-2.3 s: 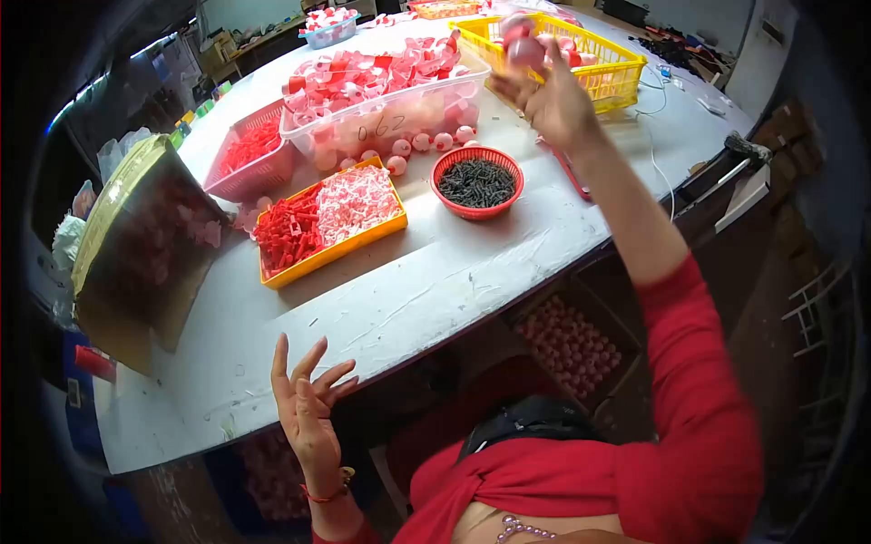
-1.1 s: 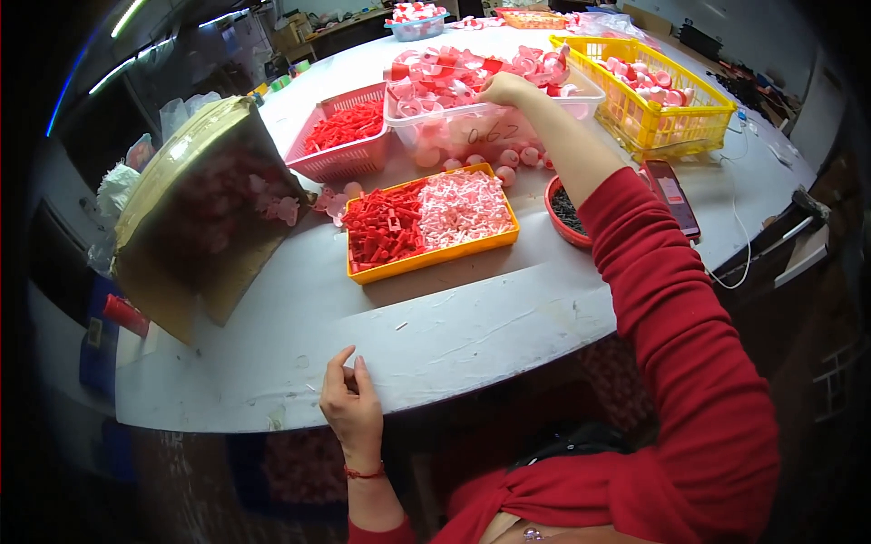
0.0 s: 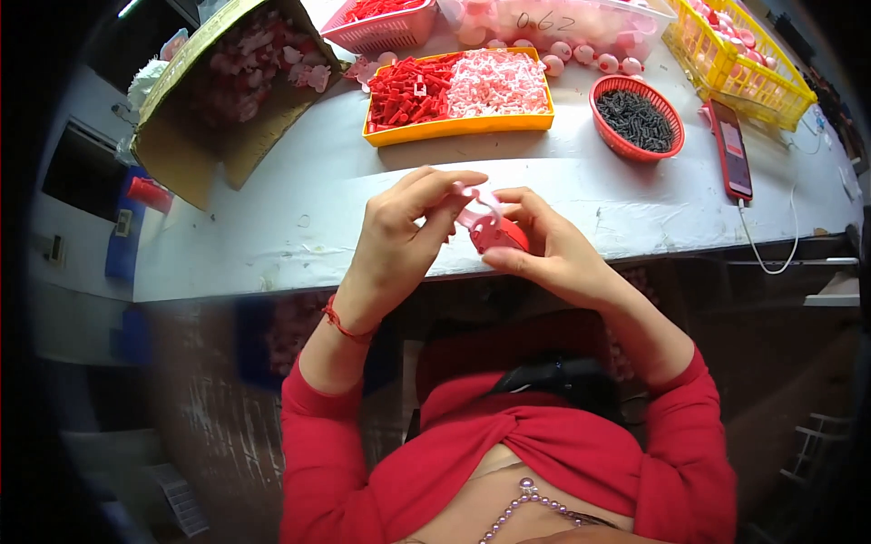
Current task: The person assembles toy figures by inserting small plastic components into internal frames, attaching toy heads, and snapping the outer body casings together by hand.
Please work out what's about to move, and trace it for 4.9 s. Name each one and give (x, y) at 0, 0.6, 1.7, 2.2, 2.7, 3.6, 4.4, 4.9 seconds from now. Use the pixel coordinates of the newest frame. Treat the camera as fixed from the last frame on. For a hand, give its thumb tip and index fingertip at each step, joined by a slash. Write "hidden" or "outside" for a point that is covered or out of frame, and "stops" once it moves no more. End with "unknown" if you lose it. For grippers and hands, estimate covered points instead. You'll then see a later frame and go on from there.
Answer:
pink and red toy body casing: (490, 224) (532, 170) (531, 167) (539, 169) (538, 166) stops
small red plastic insert: hidden hidden (451, 77) (519, 140) (536, 171) stops
left hand: (459, 198)/(476, 180) (446, 109)/(422, 109) (447, 91)/(449, 79) (515, 145)/(519, 135) (512, 174)/(536, 158) (518, 175)/(538, 164) (517, 163)/(525, 150) (528, 179)/(536, 171)
right hand: (490, 251)/(489, 217) (553, 165)/(514, 158) (558, 158)/(518, 154) (565, 163)/(521, 156) (565, 157)/(529, 153) stops

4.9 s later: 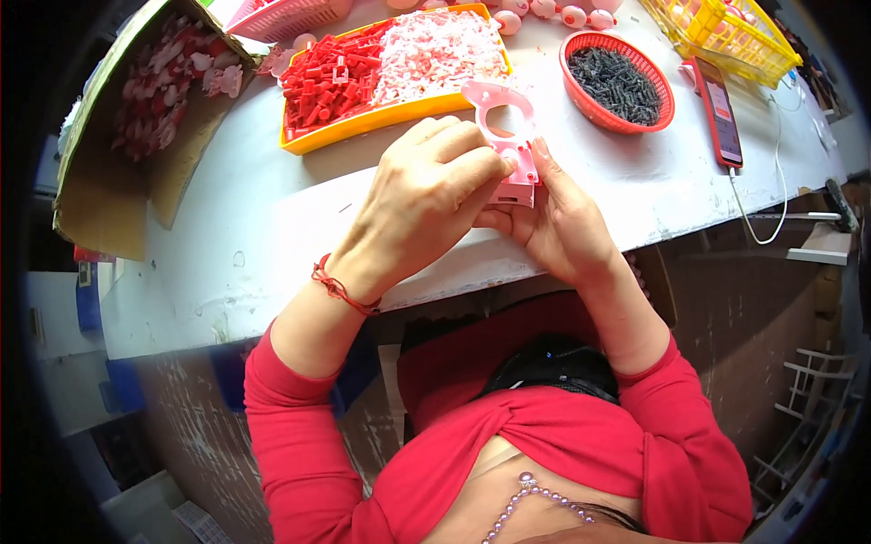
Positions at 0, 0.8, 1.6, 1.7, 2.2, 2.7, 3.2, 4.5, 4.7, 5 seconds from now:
pink and red toy body casing: (509, 150) (509, 144) (518, 142) (510, 145) (530, 139) (544, 131) (537, 131) (514, 146) (506, 217) (474, 299)
small red plastic insert: (505, 157) (510, 156) (519, 155) (512, 158) (532, 145) (544, 138) (536, 140) hidden hidden (477, 304)
round pink toy head with red stem: (508, 23) (508, 23) (516, 11) (501, 14) (257, 362) (260, 342) (256, 351) (282, 261) (410, 218) (421, 284)
left hand: (495, 177)/(505, 167) (425, 60)/(420, 55) (523, 27)/(531, 7) (511, 35)/(523, 2) (273, 362)/(247, 351) (252, 356)/(243, 335) (262, 354)/(246, 344) (298, 284)/(251, 238) (433, 281)/(394, 188) (422, 328)/(412, 260)
right hand: (542, 140)/(487, 134) (547, 135)/(492, 141) (551, 138)/(495, 141) (545, 140)/(486, 144) (567, 137)/(509, 124) (574, 133)/(521, 122) (568, 133)/(515, 121) (550, 139)/(498, 137) (545, 205)/(480, 211) (510, 283)/(444, 274)

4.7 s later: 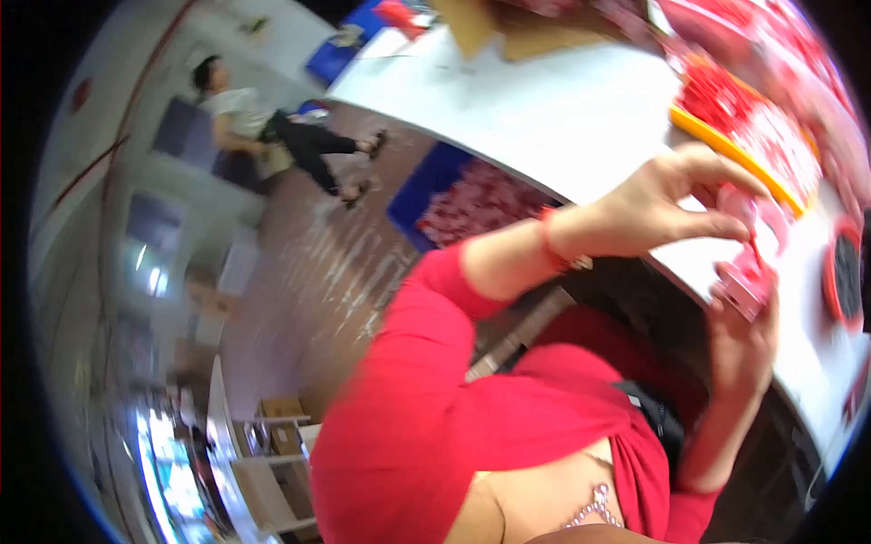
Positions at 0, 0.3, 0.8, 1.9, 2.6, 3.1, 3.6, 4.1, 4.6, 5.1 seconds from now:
pink and red toy body casing: (753, 268) (706, 291) (697, 318) (690, 314) (686, 313) (688, 306) (692, 293) (671, 263) (684, 286) (743, 348)
small red plastic insert: hidden (705, 296) (694, 324) (688, 318) (684, 317) (686, 314) (691, 299) (670, 269) (683, 293) (737, 357)
round pink toy head with red stem: (739, 204) (712, 251) (723, 288) (714, 288) (703, 285) (702, 277) (706, 262) (682, 229) (695, 252) (763, 321)
left hand: (730, 241)/(750, 181) (687, 267)/(725, 223) (689, 291)/(741, 265) (686, 295)/(725, 288) (672, 291)/(702, 283) (693, 240)/(705, 215) (692, 225)/(698, 217) (676, 194)/(681, 192) (690, 212)/(697, 207) (764, 286)/(772, 279)
right hand: (774, 282)/(743, 251) (733, 300)/(702, 262) (722, 324)/(690, 291) (715, 310)/(677, 297) (712, 316)/(676, 284) (716, 309)/(675, 293) (745, 325)/(714, 290) unknown

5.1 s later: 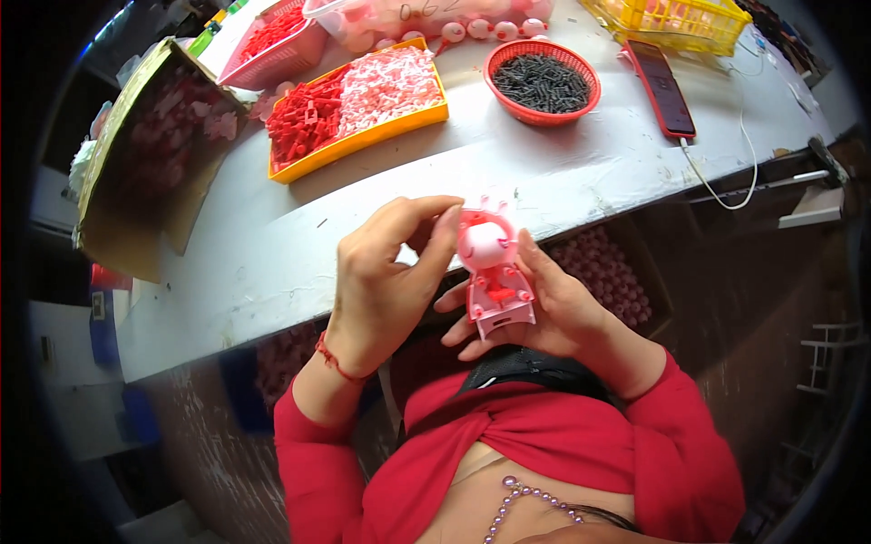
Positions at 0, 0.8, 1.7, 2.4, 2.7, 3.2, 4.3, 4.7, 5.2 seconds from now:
pink and red toy body casing: (495, 280) (502, 229) (456, 176) (451, 187) (449, 190) (449, 188) (443, 182) stops
small red plastic insert: (499, 292) (503, 239) (457, 182) (448, 190) stops
round pink toy head with red stem: (486, 243) (498, 197) (453, 144) (442, 147) (440, 149) stops
small pink toy arm: hidden hidden (426, 119) (468, 166) stops
small pink toy arm: hidden hidden hidden hidden hidden hidden hidden (408, 101) (401, 143)
left hand: (452, 222)/(452, 208) (421, 92)/(416, 82) (408, 139)/(412, 116) (438, 178)/(453, 161) (430, 179)/(452, 162) (426, 194)/(447, 174) (395, 110)/(396, 103) (399, 107)/(393, 99) (387, 155)/(394, 143)
right hand: (525, 225)/(445, 263) (538, 208)/(472, 221) (484, 156)/(437, 163) (482, 173)/(433, 175) (482, 173)/(431, 178) (478, 176)/(431, 176) (473, 178)/(423, 181) stops

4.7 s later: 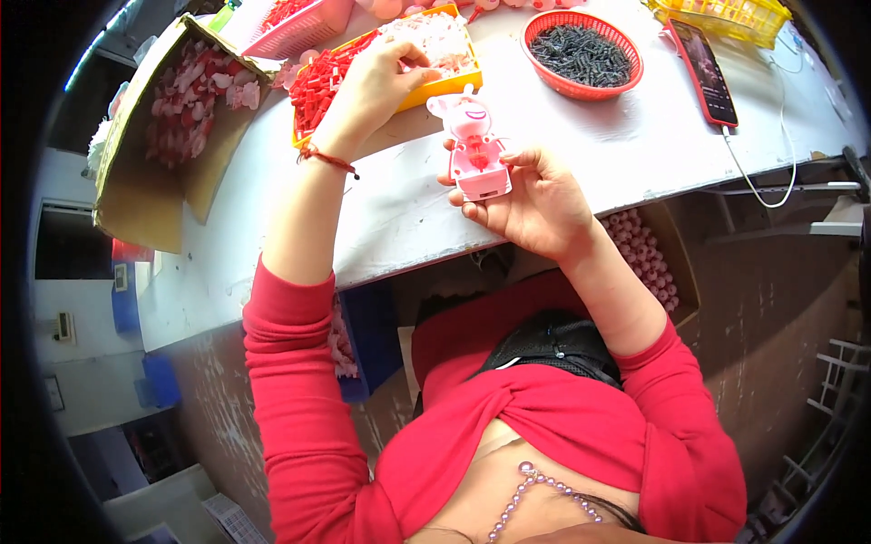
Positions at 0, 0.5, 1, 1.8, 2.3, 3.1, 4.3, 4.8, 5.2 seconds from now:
pink and red toy body casing: (476, 152) (476, 154) (475, 157) (477, 148) (475, 155) (470, 152) (487, 139) stops
small red plastic insert: (479, 159) (477, 159) (476, 164) (480, 158) (476, 159) (471, 158) hidden (489, 145) (487, 148)
round pink toy head with red stem: (470, 121) (468, 119) (466, 123) (472, 118) (472, 118) (467, 117) (488, 105) stops
small pink toy arm: (501, 139) (500, 137) (497, 141) (502, 135) (505, 138) (500, 139) (517, 132) stops
small pink toy arm: (438, 68) (430, 110) (445, 150) (447, 148) (443, 149) (436, 149) (458, 132) (454, 133) (451, 137)
small dark metal spring: hidden hidden hidden hidden hidden (549, 36) (522, 7) (437, 146) (437, 155)
left hand: (428, 74)/(422, 65) (415, 123)/(423, 110) (439, 149)/(437, 148) (360, 68)/(364, 73) (554, 43)/(558, 39) (552, 27)/(547, 29) (510, 11)/(519, 4) (427, 162)/(423, 143) (432, 172)/(425, 148)
right hand: (510, 150)/(456, 149) (509, 148)/(452, 152) (508, 154)/(451, 158) (514, 148)/(456, 150) (506, 145)/(449, 144) (498, 149)/(443, 147) (502, 136)/(466, 133) (461, 150)/(457, 141) (456, 156)/(457, 146)

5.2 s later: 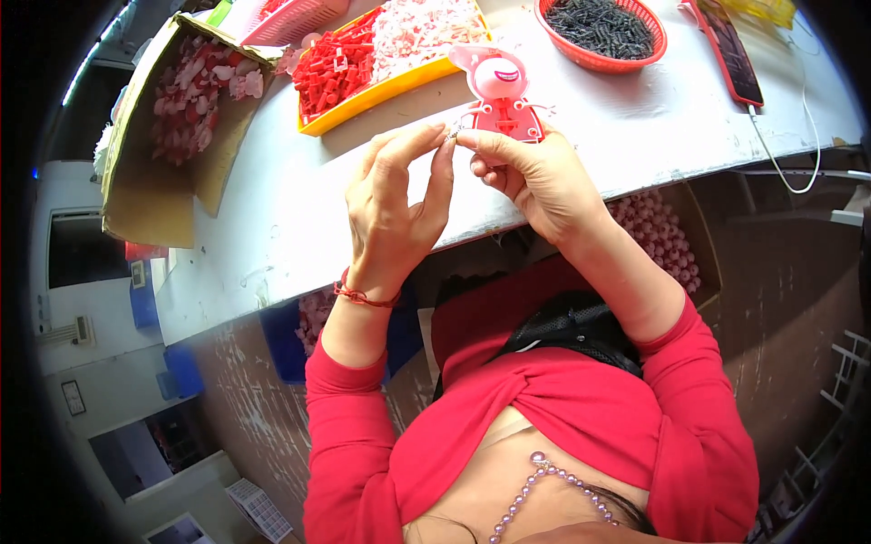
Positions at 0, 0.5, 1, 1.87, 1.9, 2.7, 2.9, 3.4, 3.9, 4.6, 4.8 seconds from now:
pink and red toy body casing: (505, 113) (507, 109) (504, 108) (505, 109) (505, 108) (518, 105) (506, 108) (496, 121) (468, 156) (461, 153) (469, 144)
small red plastic insert: (506, 125) (509, 121) (506, 121) (506, 121) (506, 121) (518, 118) (508, 122) (497, 132) (471, 167) (462, 167) (470, 156)
round pink toy head with red stem: (499, 79) (504, 75) (500, 76) (501, 75) (501, 75) (517, 73) (501, 76) (491, 86) (462, 119) (457, 112) (468, 102)
small pink toy arm: (538, 106) (542, 106) (537, 105) (538, 106) (538, 105) (550, 106) (540, 106) (530, 113) (492, 144) (493, 140) (502, 133)
small pink toy arm: (467, 114) (471, 110) (465, 111) (467, 110) (467, 109) (486, 104) (471, 110) (462, 120) (455, 124) (443, 132) (439, 134)
small dark metal spring: (453, 133) (456, 131) (451, 130) (453, 131) (451, 132) (451, 119) (451, 116) (450, 128) (466, 156) (456, 150) (469, 142)
left hand: (449, 151)/(439, 126) (446, 145)/(443, 130) (440, 145)/(441, 133) (435, 151)/(440, 130) (434, 151)/(439, 130) (486, 49)/(475, 42) (446, 121)/(438, 120) (440, 129)/(439, 126) (447, 169)/(448, 152) (440, 167)/(435, 148) (427, 165)/(420, 143)
right hand: (473, 134)/(474, 123) (473, 131)/(476, 123) (469, 131)/(471, 123) (469, 133)/(474, 124) (469, 134)/(473, 126) (483, 125)/(489, 112) (472, 134)/(477, 120) (472, 145)/(472, 128) (509, 153)/(455, 149) (505, 151)/(445, 147) (510, 143)/(447, 138)

